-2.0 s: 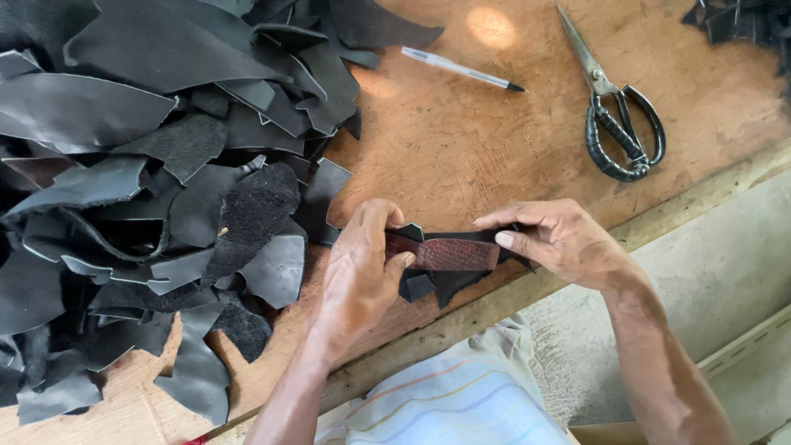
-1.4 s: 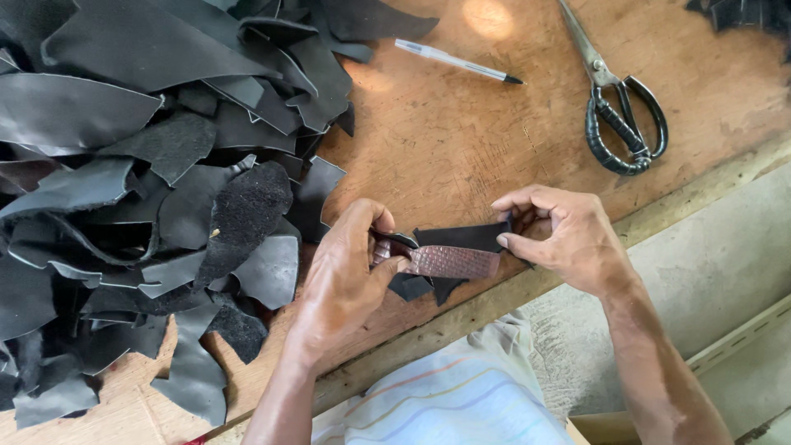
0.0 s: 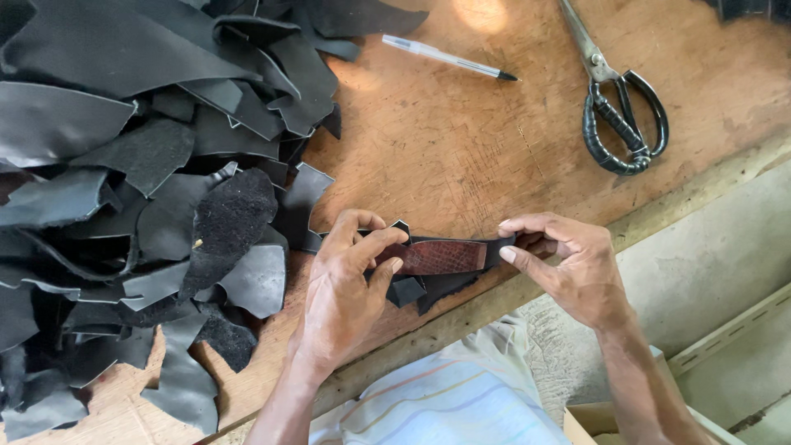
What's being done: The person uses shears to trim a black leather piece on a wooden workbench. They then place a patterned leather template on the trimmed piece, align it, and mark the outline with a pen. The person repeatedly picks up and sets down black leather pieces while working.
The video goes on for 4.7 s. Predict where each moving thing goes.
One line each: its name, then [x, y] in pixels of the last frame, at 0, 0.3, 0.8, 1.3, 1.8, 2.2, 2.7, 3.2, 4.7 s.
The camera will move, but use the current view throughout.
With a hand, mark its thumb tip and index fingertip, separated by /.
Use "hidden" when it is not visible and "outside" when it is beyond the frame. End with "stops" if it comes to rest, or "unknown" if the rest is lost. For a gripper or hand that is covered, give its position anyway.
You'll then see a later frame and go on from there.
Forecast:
brown patterned leather template: [425, 257] [423, 258] [422, 259] [422, 260] [419, 261] [417, 261] [407, 257] stops
left hand: [397, 264]/[403, 236] [399, 266]/[402, 239] [396, 267]/[401, 239] [396, 268]/[401, 240] [396, 269]/[400, 239] [395, 270]/[406, 256] [389, 316]/[410, 265] [399, 317]/[430, 258] [395, 312]/[419, 271]
right hand: [507, 253]/[505, 225] [508, 252]/[507, 226] [510, 250]/[511, 224] [508, 256]/[507, 231] [477, 265]/[491, 232] [477, 261]/[491, 228] [478, 260]/[493, 225] [481, 255]/[491, 226] [481, 260]/[476, 238]

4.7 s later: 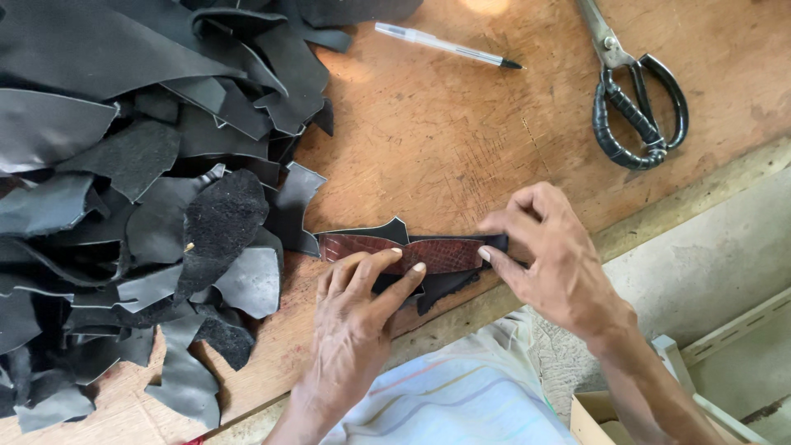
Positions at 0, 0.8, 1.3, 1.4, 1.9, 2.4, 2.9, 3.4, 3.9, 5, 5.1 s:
brown patterned leather template: [405, 255] [399, 250] [414, 243] [422, 235] [433, 237] [432, 242] [430, 244] [423, 250] [418, 254] [419, 248] [422, 245]
long black leather piece: [436, 286] [408, 227] [466, 273] [466, 272] [427, 218] [424, 221] [423, 225] [417, 229] [409, 233] [411, 227] [415, 225]
white ballpoint pen: [447, 47] [447, 47] [447, 47] [447, 47] [467, 32] [477, 6] [572, 108] [615, 149] [585, 168] [588, 184] [536, 194]
left hand: [395, 308]/[420, 268] [411, 318]/[439, 261] [430, 308]/[449, 251] [432, 306]/[448, 249] [444, 307]/[454, 248] [440, 311]/[454, 252] [435, 319]/[454, 258] [437, 321]/[448, 260] [403, 320]/[439, 263] [408, 313]/[439, 259] [414, 312]/[443, 257]
right hand: [484, 256]/[479, 233] [468, 268]/[459, 251] [322, 214]/[283, 207] [321, 210]/[279, 213] [512, 24]/outside [519, 31]/[506, 24] [545, 162]/[552, 154] [578, 176]/[568, 184] [537, 202]/[543, 183] [521, 191]/[496, 193] [463, 206]/[457, 206]

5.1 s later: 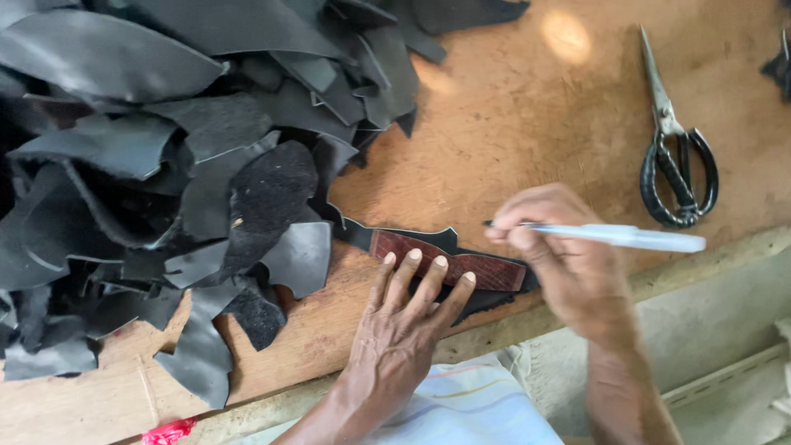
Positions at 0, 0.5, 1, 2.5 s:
long black leather piece: [445, 240] [386, 227] [394, 225] [397, 223]
white ballpoint pen: [593, 232] [435, 220] [442, 219] [431, 231]
left hand: [426, 324]/[468, 276] [456, 332]/[486, 286] [464, 332]/[494, 285] [474, 330]/[500, 281]
right hand: [515, 231]/[503, 230] [394, 244]/[395, 235] [404, 235]/[404, 224] [396, 245]/[398, 234]

